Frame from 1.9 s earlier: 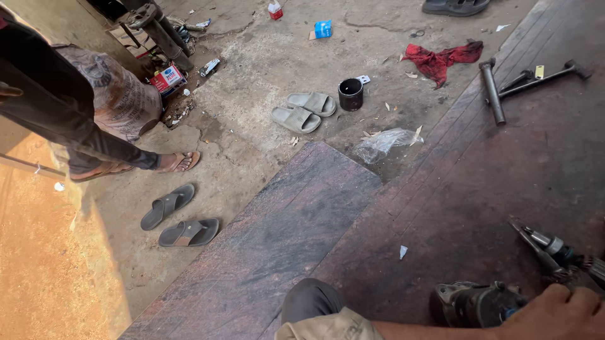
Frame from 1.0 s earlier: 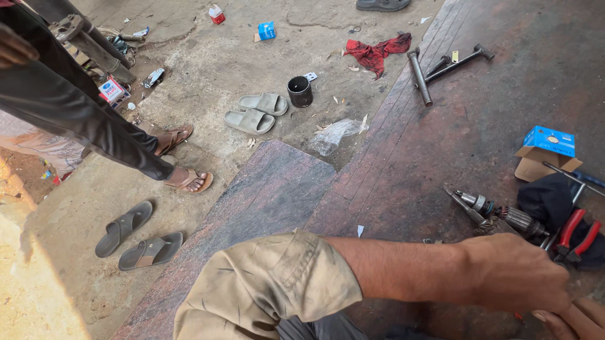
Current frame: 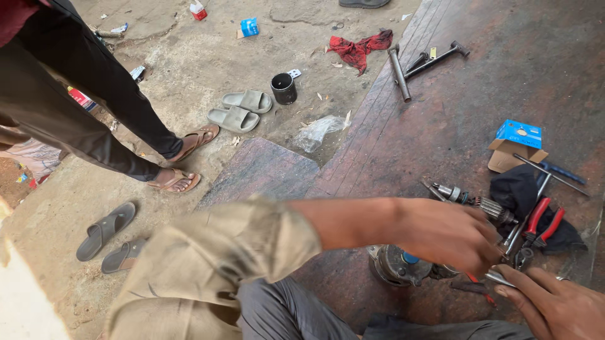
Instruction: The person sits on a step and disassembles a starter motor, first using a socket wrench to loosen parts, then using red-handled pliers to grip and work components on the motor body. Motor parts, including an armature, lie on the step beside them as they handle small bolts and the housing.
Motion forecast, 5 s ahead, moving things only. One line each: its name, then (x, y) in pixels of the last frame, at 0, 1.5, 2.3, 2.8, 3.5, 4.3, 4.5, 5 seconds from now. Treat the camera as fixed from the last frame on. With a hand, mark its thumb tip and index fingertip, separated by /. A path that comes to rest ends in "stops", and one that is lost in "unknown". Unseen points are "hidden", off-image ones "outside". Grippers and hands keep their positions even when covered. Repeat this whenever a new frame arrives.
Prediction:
starter motor: (405, 264) (416, 278) (419, 271) (420, 273) (422, 274) (417, 275) (417, 268) (427, 257)
ratchet socket wrench: (501, 280) (508, 335) (425, 332) (512, 303) (465, 334) (419, 322) (424, 317) (472, 310)
left hand: (456, 270)/(483, 270) (422, 300)/(456, 260) (428, 297)/(439, 239) (436, 294)/(445, 244) (432, 294)/(447, 248) (430, 284)/(443, 259) (431, 280)/(443, 256) (446, 279)/(453, 236)
right hand: (509, 299)/(504, 269) outside outside (548, 338)/(539, 304) outside (402, 339)/(399, 325) (410, 334)/(403, 326) (470, 337)/(477, 302)

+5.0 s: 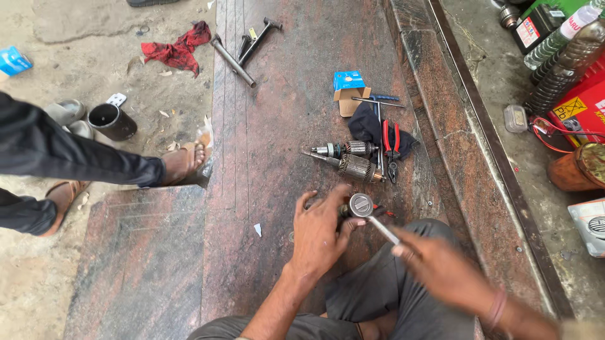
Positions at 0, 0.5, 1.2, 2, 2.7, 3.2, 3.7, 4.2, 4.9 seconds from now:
starter motor: (338, 216) (346, 221) (329, 226) (317, 226) (323, 231) (329, 232) (332, 226) (327, 230) (333, 229)
ratchet socket wrench: (386, 231) (390, 217) (298, 183) (320, 268) (369, 238) (391, 185) (437, 197) (423, 196) (426, 191)
left hand: (359, 222)/(347, 186) (353, 226)/(350, 198) (344, 225)/(337, 212) (211, 263)/(209, 252) (339, 242)/(331, 214) (339, 229)/(332, 208) (343, 224)/(327, 215) (333, 230)/(328, 217) (340, 238)/(334, 220)
right hand: (394, 252)/(385, 223) (400, 228)/(378, 209) (320, 207)/(308, 198) (341, 244)/(315, 244) (381, 263)/(361, 253) (384, 201)/(375, 203) (420, 197)/(412, 194) (410, 201)/(404, 194) (381, 197)/(379, 188)

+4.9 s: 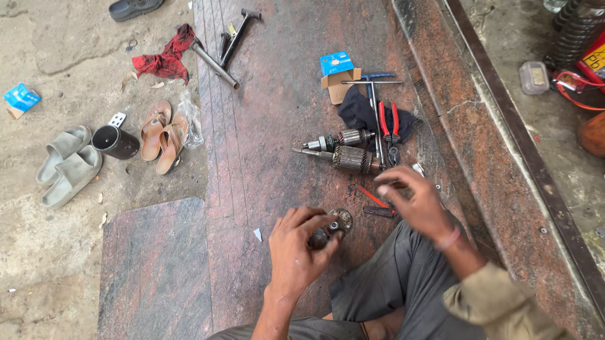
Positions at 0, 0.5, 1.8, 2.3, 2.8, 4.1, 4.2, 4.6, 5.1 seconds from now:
starter motor: (326, 231) (332, 233) hidden hidden (341, 227) (333, 234) (332, 233) (320, 240) (315, 251)
left hand: (337, 238)/(329, 221) (338, 250)/(324, 198) unknown
right hand: (379, 188)/(378, 178) (354, 228)/(343, 207) (370, 168)/(362, 164) (388, 184)/(380, 173) (392, 188)/(388, 177) (377, 191)/(381, 178) (374, 191)/(380, 178) stops

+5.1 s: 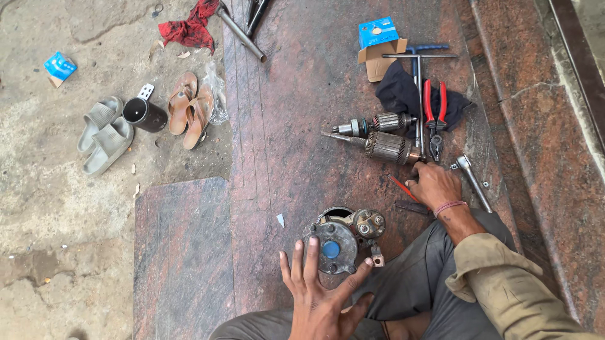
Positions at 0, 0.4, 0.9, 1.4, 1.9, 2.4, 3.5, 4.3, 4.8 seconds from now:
starter motor: (338, 243) (337, 243) (332, 250) (344, 248) (355, 230) (354, 223) (358, 213) (348, 217) (340, 227)
red-handled pliers: (435, 116) (435, 116) (435, 116) (456, 139) (487, 170) (441, 259) (414, 244) (406, 247) (424, 263)
small blue cap: (331, 249) (330, 250) (325, 257) (339, 254) (351, 231) (353, 225) (363, 213) (351, 217) (344, 222)
left hand: (370, 301)/(369, 267) (353, 283)/(327, 205) (347, 285)/(332, 221) (359, 280)/(340, 218) (368, 263)/(342, 203) (377, 244)/(337, 203) (381, 228)/(333, 200) (369, 233)/(329, 197) (410, 252)/(416, 213)
right hand: (406, 183)/(415, 169) (400, 178)/(411, 165) (436, 116)/(419, 102) (476, 137)/(451, 120) (479, 192)/(486, 187) (467, 308)/(441, 260) (431, 282)/(410, 232) (416, 279)/(401, 246) (409, 284)/(419, 238)

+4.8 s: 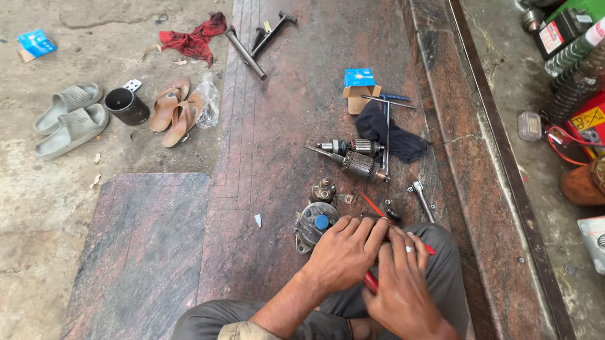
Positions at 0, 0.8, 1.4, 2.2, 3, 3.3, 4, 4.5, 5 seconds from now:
red-handled pliers: (388, 258) (376, 274) (384, 259) (359, 231) (364, 222) (405, 220) (386, 259) (385, 279) (400, 290)
small blue cap: (321, 222) (333, 232) hidden hidden (343, 193) stops
left hand: (375, 251)/(383, 217) (379, 266)/(388, 242) (325, 268)/(284, 184) (330, 259)/(310, 201) (330, 258)/(310, 203) (333, 251)/(312, 208) (351, 233)/(301, 216) (300, 253)/(288, 188) (321, 253)/(290, 220)
right hand: (370, 287)/(382, 243) (369, 313)/(400, 237) (395, 298)/(390, 254) (354, 243)/(337, 217) (358, 250)/(348, 232) (395, 272)/(392, 242) (375, 286)/(384, 259) (375, 295)/(369, 265) (392, 307)/(382, 278)

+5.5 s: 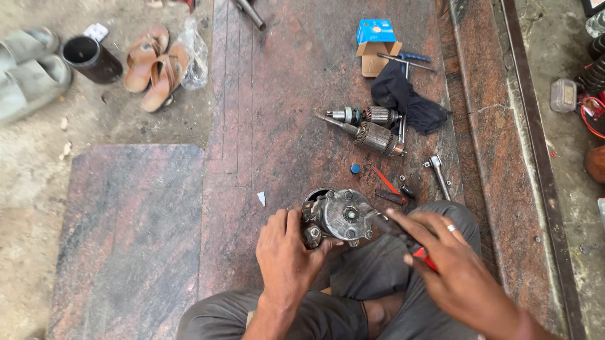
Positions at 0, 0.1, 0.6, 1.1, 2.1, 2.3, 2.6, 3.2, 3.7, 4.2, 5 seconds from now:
starter motor: (340, 216) (341, 218) (338, 225) (336, 225) (335, 234) (334, 240) (332, 243) (332, 220) (331, 220) stops
red-handled pliers: (402, 236) (396, 226) (398, 230) (396, 232) (394, 229) (393, 244) (392, 248) (388, 244) (387, 255) stops
left hand: (336, 242)/(302, 214) (338, 245)/(304, 216) (333, 256)/(302, 217) (333, 254)/(300, 221) (335, 262)/(299, 245) (333, 270)/(298, 252) (332, 274)/(296, 255) (333, 247)/(336, 220) (330, 251)/(335, 225) (337, 253)/(337, 222) (338, 260)/(335, 232)
right hand: (410, 263)/(392, 212) (421, 251)/(389, 203) (413, 257)/(381, 214) (412, 251)/(384, 215) (413, 248)/(380, 211) (406, 257)/(380, 224) (406, 259)/(382, 226) (407, 264)/(375, 227) (414, 273)/(421, 221) (415, 281)/(402, 221) (415, 270)/(401, 226)

